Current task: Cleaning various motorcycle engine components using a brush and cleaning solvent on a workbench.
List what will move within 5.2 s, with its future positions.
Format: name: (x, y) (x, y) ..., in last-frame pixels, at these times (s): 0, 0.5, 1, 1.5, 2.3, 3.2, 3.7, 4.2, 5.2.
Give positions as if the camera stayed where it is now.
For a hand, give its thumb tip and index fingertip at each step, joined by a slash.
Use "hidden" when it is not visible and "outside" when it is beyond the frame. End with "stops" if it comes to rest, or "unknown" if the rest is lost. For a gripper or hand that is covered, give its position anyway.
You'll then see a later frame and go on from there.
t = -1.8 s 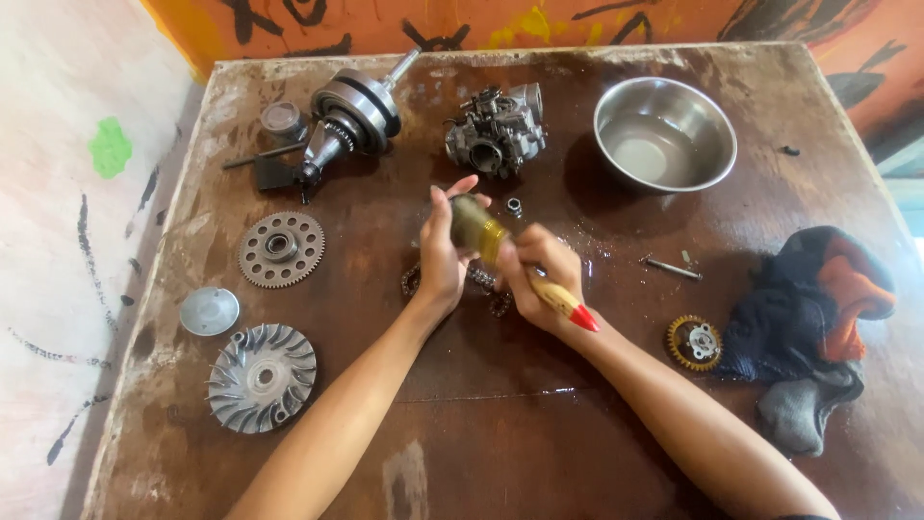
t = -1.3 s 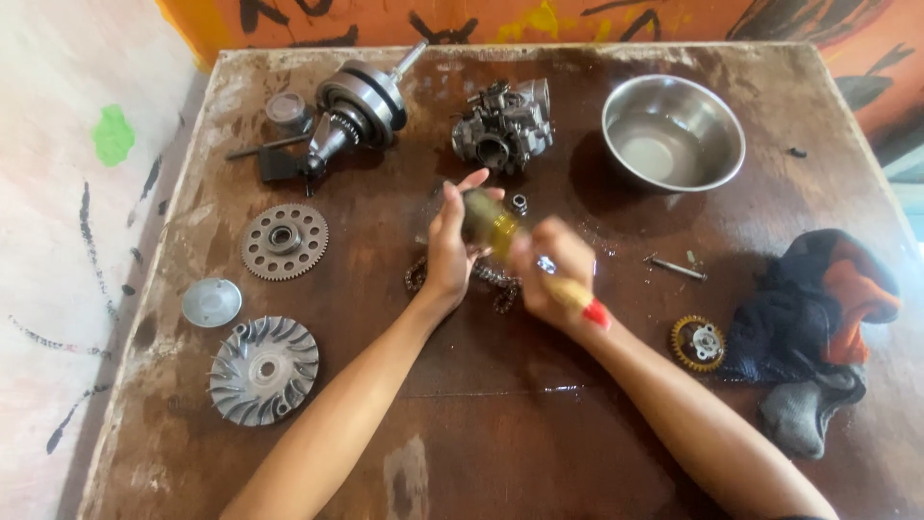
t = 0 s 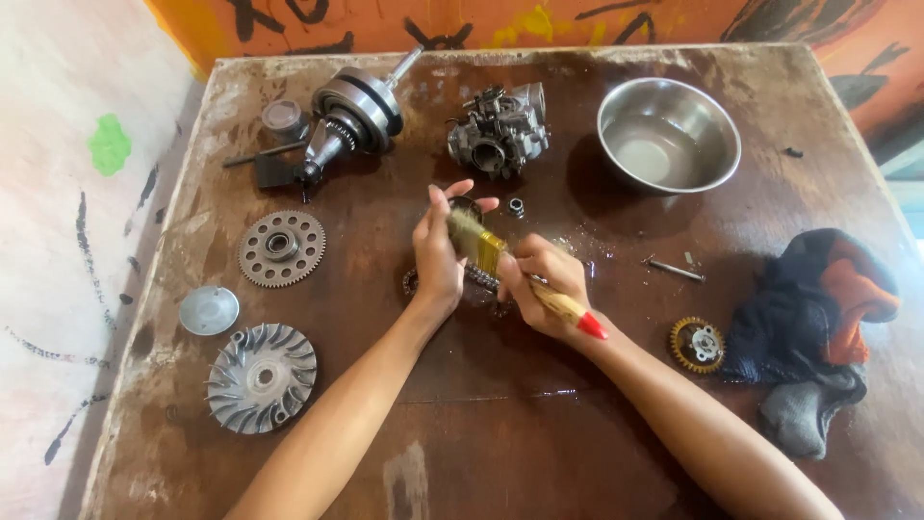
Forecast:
paintbrush with red-tipped wooden handle: (524, 279) (566, 224) (692, 137) (554, 219) (542, 256) (536, 265) stops
small dark round metal cap: (463, 218) (473, 207) (445, 223) (470, 222) (473, 208) (483, 211) (475, 211) (475, 217) (473, 219)
left hand: (430, 190)/(469, 182) (451, 187)/(477, 180) (437, 193)/(445, 195) (426, 183)/(490, 172) (446, 179)/(488, 161) (463, 189)/(495, 198) (454, 187)/(467, 195) (448, 185)/(490, 173) (445, 190)/(486, 182)
right hand: (509, 251)/(524, 262) (551, 200)/(563, 218) (680, 119)/(701, 128) (543, 194)/(555, 210) (531, 237)/(550, 247) (522, 233)/(534, 250) (506, 247)/(524, 259) (514, 252)/(531, 262) (516, 250)/(538, 264)

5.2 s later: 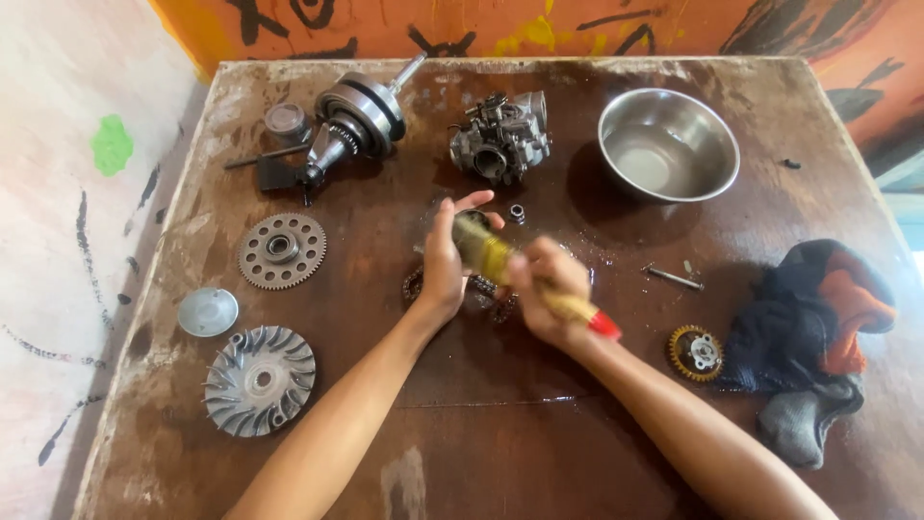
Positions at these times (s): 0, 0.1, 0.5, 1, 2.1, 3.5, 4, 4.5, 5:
paintbrush with red-tipped wooden handle: (530, 279) (550, 255) (535, 273) (530, 295) (551, 239) (540, 263) (531, 276) (551, 264) (442, 199)
small dark round metal cap: (472, 230) (474, 220) (473, 224) (472, 224) (479, 217) (472, 227) (466, 234) (469, 229) (376, 233)
left hand: (444, 200)/(486, 193) (448, 201)/(494, 198) (441, 197)/(483, 187) (442, 199)/(485, 190) (453, 201)/(490, 193) (447, 202)/(487, 193) (442, 204)/(486, 193) (457, 201)/(474, 198) (387, 207)/(372, 211)
right hand: (513, 261)/(535, 276) (537, 232)/(546, 245) (523, 253)/(538, 267) (507, 278)/(531, 288) (540, 215)/(551, 224) (526, 243)/(543, 259) (514, 260)/(534, 269) (531, 245)/(548, 255) (394, 184)/(420, 180)

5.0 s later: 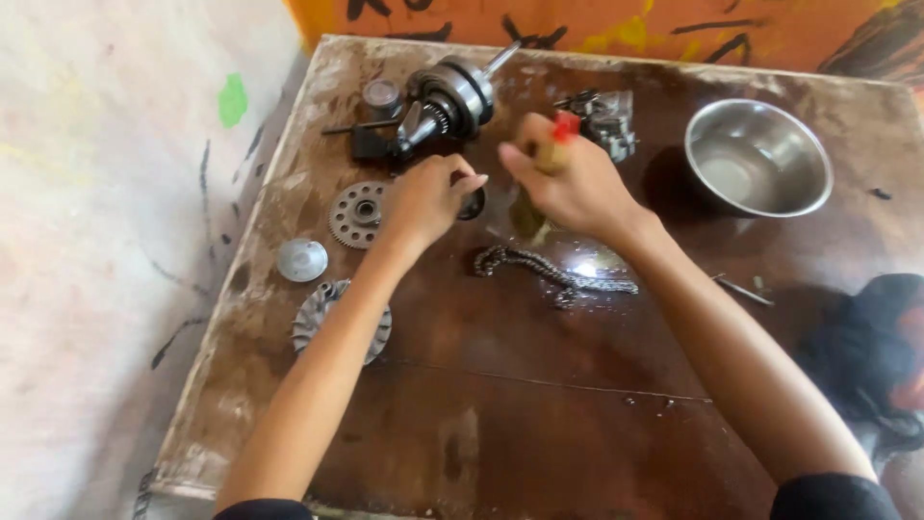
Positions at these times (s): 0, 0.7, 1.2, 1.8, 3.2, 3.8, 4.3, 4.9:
paintbrush with red-tipped wooden handle: (546, 173) (482, 198) (811, 366) (834, 326) (612, 252) (652, 218) (642, 230) (644, 241)
small dark round metal cap: (466, 199) (449, 209) (439, 215) stops
yellow-toothed gear with silver hub: (762, 368) (762, 368) (742, 347) (735, 325) (564, 195) (559, 191) (555, 187) (558, 194)
left hand: (488, 175)/(470, 177) (454, 205)/(466, 185) (728, 338)/(728, 304) (722, 324)/(735, 287) (540, 164)/(580, 161) (533, 165)/(570, 158) (535, 164)/(569, 159) (534, 169)/(571, 167)
right hand: (506, 153)/(528, 153) (487, 208)/(485, 192) (802, 344)/(776, 307) (791, 293)/(802, 307) (633, 215)/(637, 238) (644, 212)/(647, 235) (637, 217)/(646, 235) (636, 209)/(652, 231)

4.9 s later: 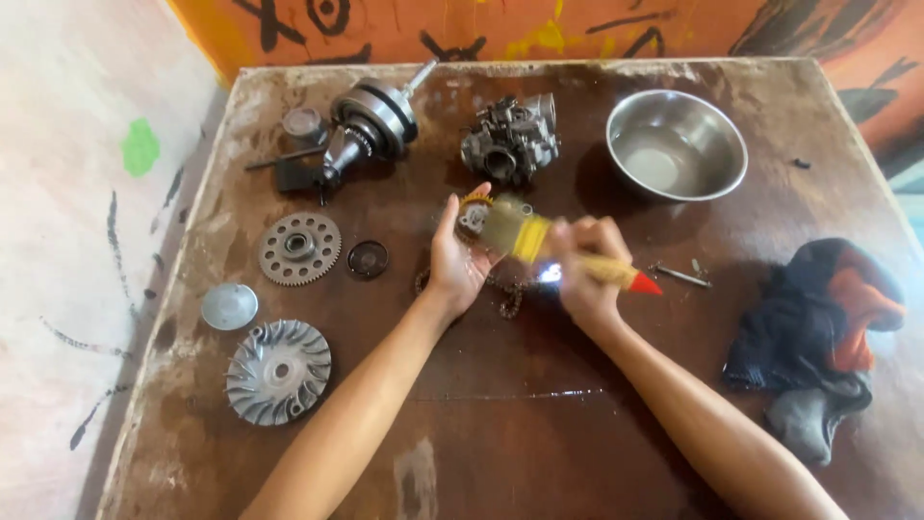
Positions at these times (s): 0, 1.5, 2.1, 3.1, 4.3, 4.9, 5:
yellow-toothed gear with silver hub: (478, 217) (475, 208) (482, 217) (495, 225) (481, 212) stops
left hand: (448, 196)/(487, 186) (449, 189)/(487, 178) (452, 192)/(495, 184) (470, 196)/(509, 183) (452, 189)/(493, 173) stops

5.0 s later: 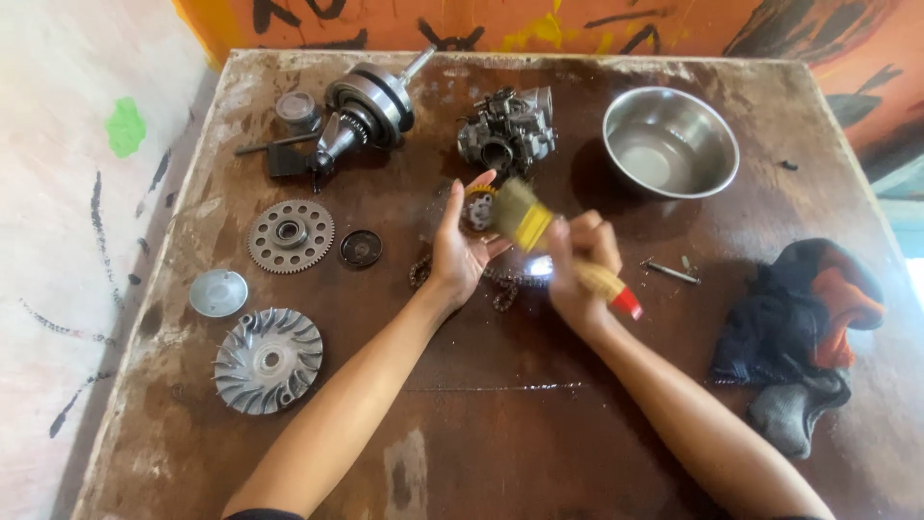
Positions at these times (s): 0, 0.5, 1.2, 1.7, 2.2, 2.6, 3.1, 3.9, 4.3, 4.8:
left hand: (452, 186)/(494, 175) (450, 185)/(492, 172) (446, 186)/(487, 176) (449, 186)/(490, 177) (436, 187)/(487, 172) (433, 193)/(489, 183) (428, 196)/(484, 181) (433, 192)/(487, 177) (430, 195)/(492, 185) (440, 191)/(498, 182)

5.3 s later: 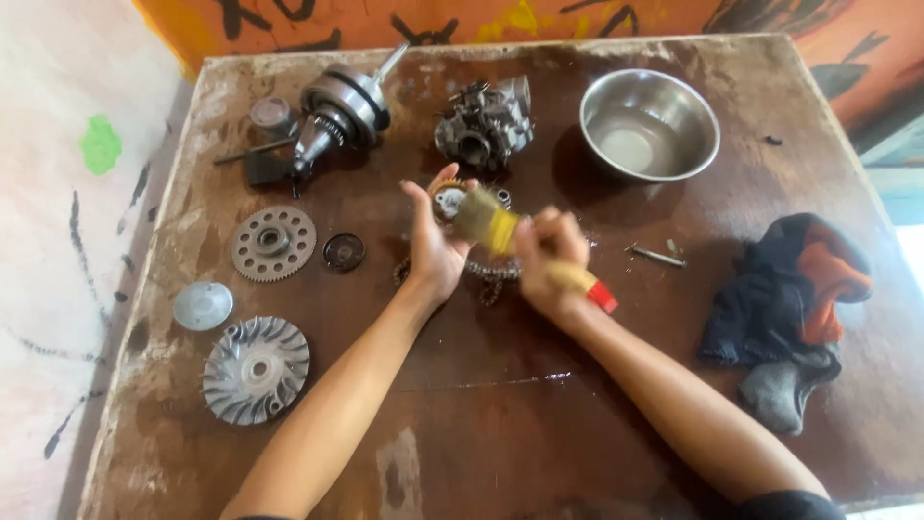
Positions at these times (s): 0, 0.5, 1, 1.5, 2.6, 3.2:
paintbrush with red-tipped wooden handle: (531, 251) (698, 123) (666, 129) (551, 216) (526, 258) (549, 235)
yellow-toothed gear with silver hub: (453, 202) (465, 219) (458, 214) (465, 216) (451, 214) (458, 208)
left hand: (405, 188)/(456, 171) (420, 192)/(471, 189) (421, 187)/(462, 178) (433, 189)/(475, 174) (406, 189)/(458, 172) (410, 189)/(456, 170)
right hand: (518, 233)/(533, 245) (684, 89)/(705, 108) (658, 106)/(667, 127) (550, 201)/(562, 216) (503, 244)/(522, 256) (541, 212)/(550, 232)

